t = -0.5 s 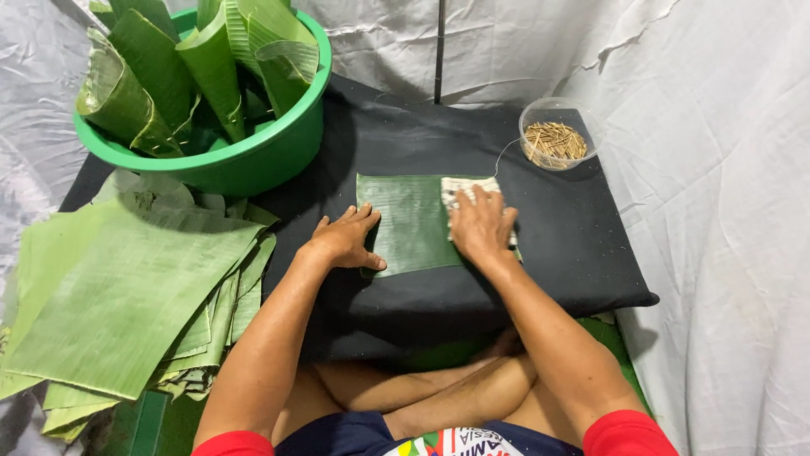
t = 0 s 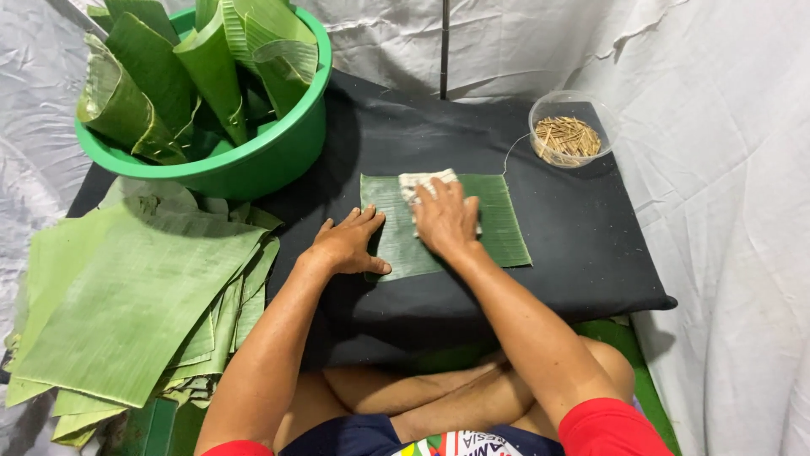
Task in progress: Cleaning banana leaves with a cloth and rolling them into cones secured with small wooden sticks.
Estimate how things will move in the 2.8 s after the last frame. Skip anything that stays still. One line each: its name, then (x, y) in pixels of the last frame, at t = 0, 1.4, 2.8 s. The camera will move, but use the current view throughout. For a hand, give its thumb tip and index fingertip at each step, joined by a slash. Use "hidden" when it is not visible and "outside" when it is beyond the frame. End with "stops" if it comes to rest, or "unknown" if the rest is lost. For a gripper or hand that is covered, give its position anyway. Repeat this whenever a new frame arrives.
white patterned cloth: (434, 199) (484, 185) (439, 230)
right hand: (418, 205)/(419, 188) (465, 188)/(470, 172) (419, 243)/(420, 221)

